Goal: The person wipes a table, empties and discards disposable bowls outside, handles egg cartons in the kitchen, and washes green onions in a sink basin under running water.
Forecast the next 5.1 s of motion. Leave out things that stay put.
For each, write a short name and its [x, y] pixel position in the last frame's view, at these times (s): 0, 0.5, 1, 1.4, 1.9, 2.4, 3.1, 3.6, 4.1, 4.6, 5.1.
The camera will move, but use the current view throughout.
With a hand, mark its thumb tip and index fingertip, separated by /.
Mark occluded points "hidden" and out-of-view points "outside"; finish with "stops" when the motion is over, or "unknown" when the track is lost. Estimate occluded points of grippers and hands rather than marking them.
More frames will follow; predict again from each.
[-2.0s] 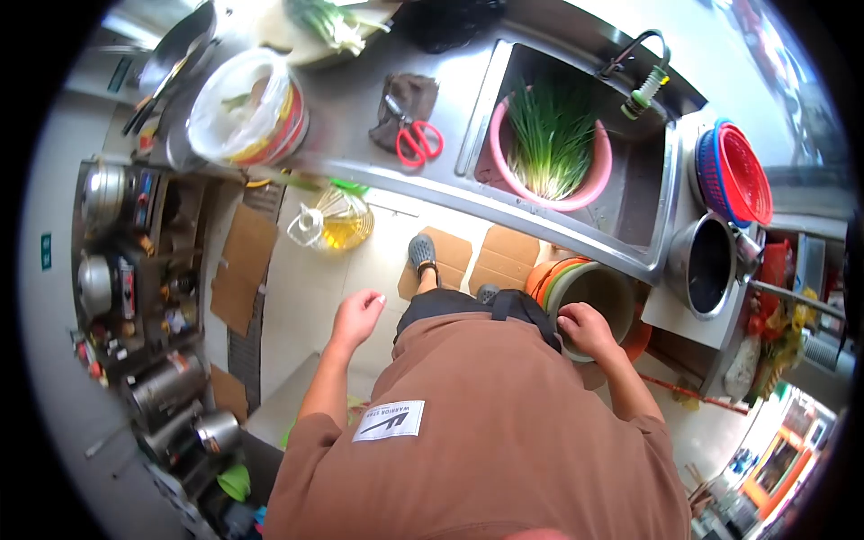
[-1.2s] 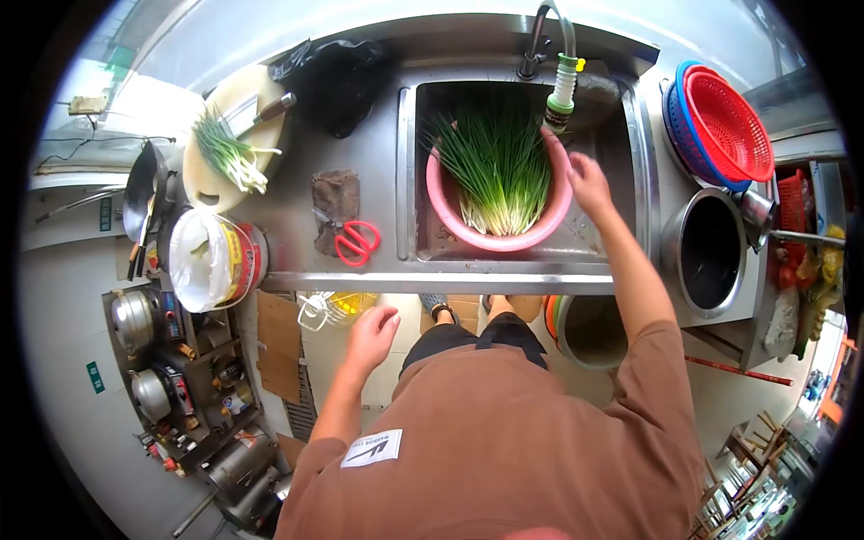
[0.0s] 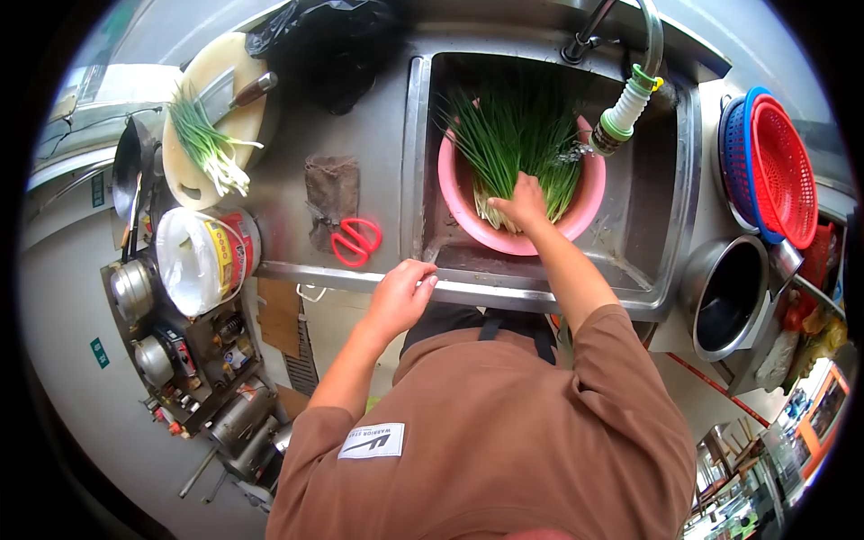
bunch of green onions: hidden hidden [534, 152] [535, 145] [528, 145] [528, 143] [553, 162] [567, 136] [555, 134] [536, 135] [522, 125]
left hand: [433, 280]/[432, 270] [490, 248]/[492, 241] [544, 165]/[547, 170] [544, 165]/[542, 163] [545, 159]/[544, 153] [552, 161]/[558, 161] [572, 205]/[568, 201] [587, 168]/[589, 160] [577, 166]/[576, 158] [564, 160]/[564, 157] [556, 143]/[558, 143]
right hand: [500, 197]/[521, 177] [541, 179]/[544, 172] [555, 174]/[557, 158] [555, 182]/[553, 172] [564, 170]/[562, 157] [559, 186]/[555, 177] [564, 164]/[559, 155] [598, 160]/[590, 149] [566, 194]/[558, 195] [556, 190]/[556, 180] [583, 190]/[575, 192]

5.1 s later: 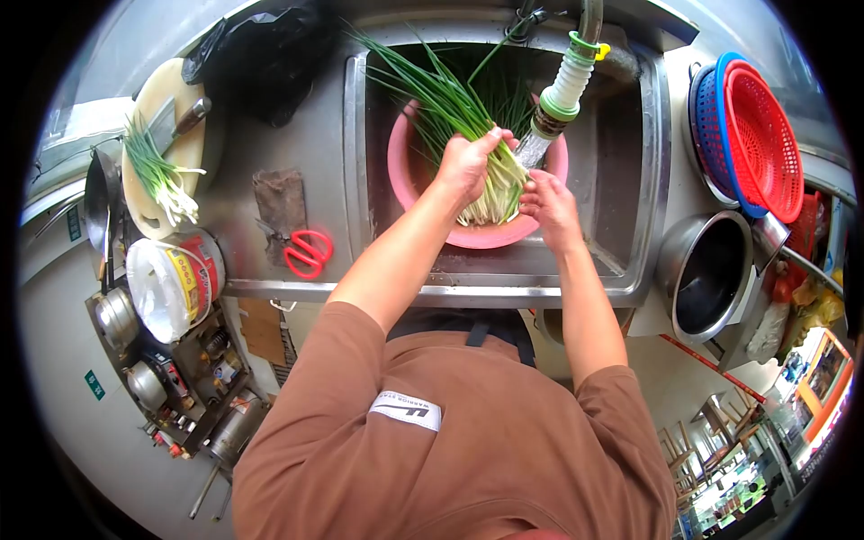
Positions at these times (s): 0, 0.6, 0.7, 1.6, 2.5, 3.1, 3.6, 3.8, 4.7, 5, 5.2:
bunch of green onions: [462, 115] [370, 102] [261, 110] [145, 174] hidden hidden hidden hidden hidden hidden hidden
left hand: [499, 130]/[503, 130] [404, 146]/[396, 128] [299, 146]/[293, 127] [333, 184]/[336, 172] [480, 176]/[478, 174] [494, 166]/[499, 166] [483, 173]/[485, 176] [491, 176]/[496, 179] [498, 176]/[506, 175] [497, 184]/[495, 179] [496, 184]/[497, 179]
right hand: [537, 177]/[530, 180] [495, 187]/[506, 176] [487, 188]/[498, 169] [480, 179]/[494, 167] [509, 175]/[510, 168] [519, 166]/[510, 165] [514, 172]/[508, 172] [515, 171]/[504, 176] [508, 180]/[512, 168] [515, 174]/[523, 164] [514, 172]/[520, 166]

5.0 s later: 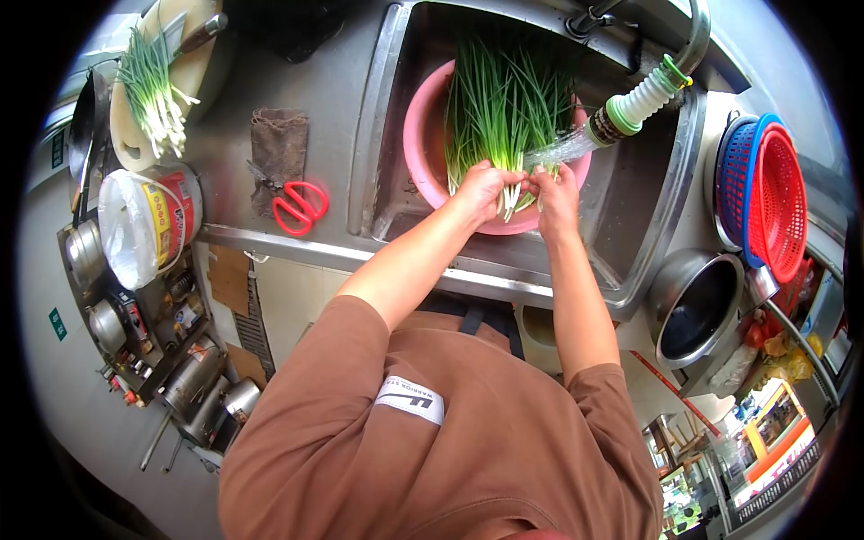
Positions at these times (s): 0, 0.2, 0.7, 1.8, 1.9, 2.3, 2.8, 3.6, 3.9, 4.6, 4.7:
bunch of green onions: [508, 142] [508, 142] [507, 143] [498, 139] [501, 139] [503, 141] [519, 130] [523, 127] [528, 124] [536, 121] [535, 120]
left hand: [520, 173]/[518, 166] [519, 172]/[520, 167] [516, 173]/[520, 160] [512, 180]/[511, 165] [513, 180]/[511, 165] [508, 181]/[509, 169] [530, 157]/[532, 157] [536, 155]/[542, 155] [546, 148]/[553, 153] [555, 160]/[560, 157] [555, 160]/[558, 157]
right hand: [540, 166]/[548, 158] [539, 165]/[544, 159] [528, 153]/[536, 150] [512, 144]/[520, 145] [523, 143]/[529, 146] [606, 174]/[617, 164] [553, 168]/[547, 166] [534, 180]/[535, 162] [537, 184]/[544, 165] [546, 189]/[546, 189] [547, 193]/[546, 194]

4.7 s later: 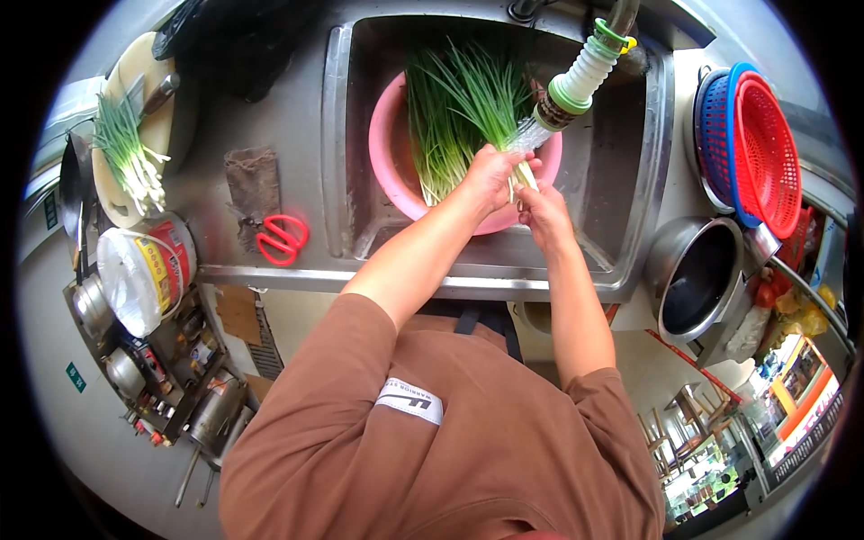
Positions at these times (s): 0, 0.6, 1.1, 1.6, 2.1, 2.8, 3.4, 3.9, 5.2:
bunch of green onions: [495, 115] [518, 159] [448, 174] [107, 210] [85, 175] [111, 170] [116, 171] hidden hidden
left hand: [521, 152]/[525, 147] [529, 186]/[529, 192] [449, 228]/[447, 224] [131, 261]/[133, 238] [88, 178]/[95, 177] [100, 180]/[107, 177] [107, 191]/[111, 192] [248, 220]/[250, 205] [469, 154]/[482, 162]
right hand: [518, 186]/[519, 187] [572, 191]/[571, 191] [594, 180]/[595, 175] [485, 163]/[493, 156] [478, 162]/[485, 161] [482, 165]/[483, 165] [452, 177]/[468, 164] [465, 166]/[470, 156] [492, 160]/[481, 168]

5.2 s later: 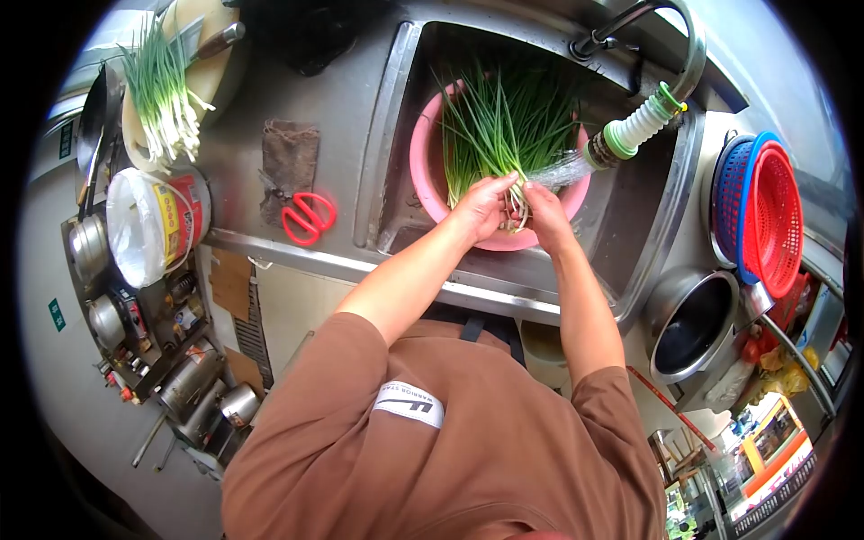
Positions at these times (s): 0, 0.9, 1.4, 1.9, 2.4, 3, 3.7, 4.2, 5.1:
bunch of green onions: [501, 151] [489, 159] [490, 162] [493, 161] [483, 170] [492, 164] [506, 172] [544, 149] [518, 179]
left hand: [509, 173]/[518, 183] [502, 184]/[501, 176] [507, 180]/[504, 179] [508, 191]/[502, 182] [497, 202]/[503, 191] [504, 194]/[510, 187] [516, 204]/[519, 191] [559, 175]/[571, 179] [536, 211]/[539, 204]
right hand: [527, 182]/[515, 188] [512, 178]/[517, 179] [538, 206]/[537, 209] [577, 212]/[582, 202] [498, 178]/[501, 179] [599, 215]/[611, 205] [544, 178]/[539, 181] [588, 181]/[570, 179] [546, 179]/[538, 177]

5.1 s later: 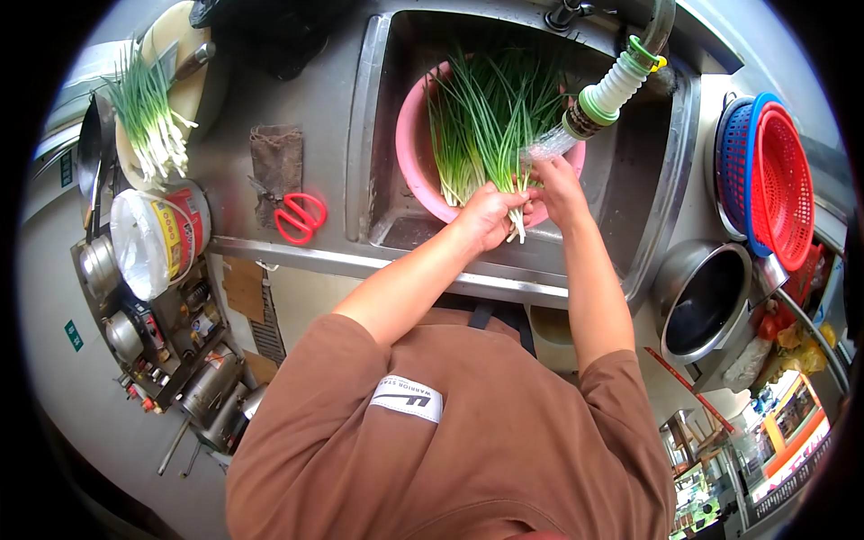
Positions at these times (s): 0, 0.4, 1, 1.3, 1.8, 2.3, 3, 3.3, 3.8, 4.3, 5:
bunch of green onions: [505, 159] [503, 160] [512, 185] [526, 147] [527, 116] [505, 115] [522, 173] [469, 170] [64, 187] [132, 109] [131, 119]
left hand: [526, 190]/[528, 183] [523, 191]/[525, 186] [530, 219]/[529, 214] [542, 167]/[552, 175] [546, 135]/[565, 146] [531, 129]/[538, 134] [521, 217]/[525, 224] [455, 216]/[457, 217] [74, 210]/[82, 204] [139, 135]/[128, 141] [438, 205]/[445, 189]
right hand: [534, 157]/[526, 155] [530, 159]/[528, 157] [577, 129]/[566, 125] [587, 161]/[573, 153] [559, 164]/[546, 171] [573, 169]/[546, 161] [525, 149]/[517, 145] [522, 133]/[519, 128] [460, 173]/[488, 148] [595, 108]/[596, 104] [551, 154]/[559, 142]

